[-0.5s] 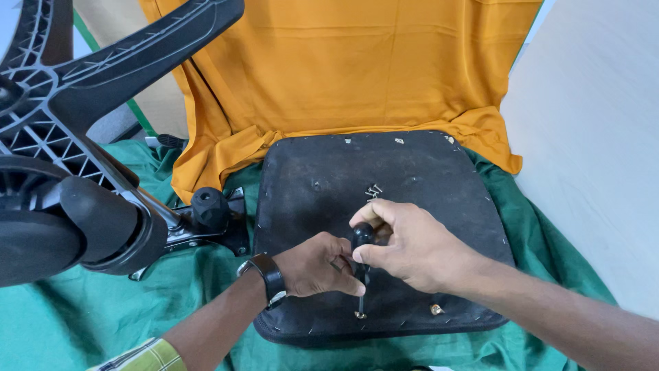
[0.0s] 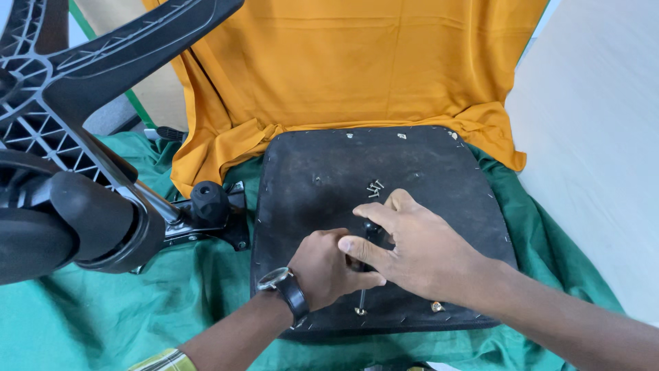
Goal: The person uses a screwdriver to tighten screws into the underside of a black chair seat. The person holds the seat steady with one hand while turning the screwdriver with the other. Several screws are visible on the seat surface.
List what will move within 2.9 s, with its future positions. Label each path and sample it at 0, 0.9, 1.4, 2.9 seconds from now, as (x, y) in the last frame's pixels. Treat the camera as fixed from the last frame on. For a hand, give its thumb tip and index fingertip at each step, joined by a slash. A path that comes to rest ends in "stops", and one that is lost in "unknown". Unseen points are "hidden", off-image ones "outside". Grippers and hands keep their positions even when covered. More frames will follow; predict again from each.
left hand: (381, 282)/(354, 261) (369, 297)/(364, 285) (376, 302)/(363, 281) (380, 286)/(360, 270)
right hand: (348, 245)/(358, 207) (356, 280)/(352, 241) (357, 263)/(358, 209) (353, 251)/(365, 209)

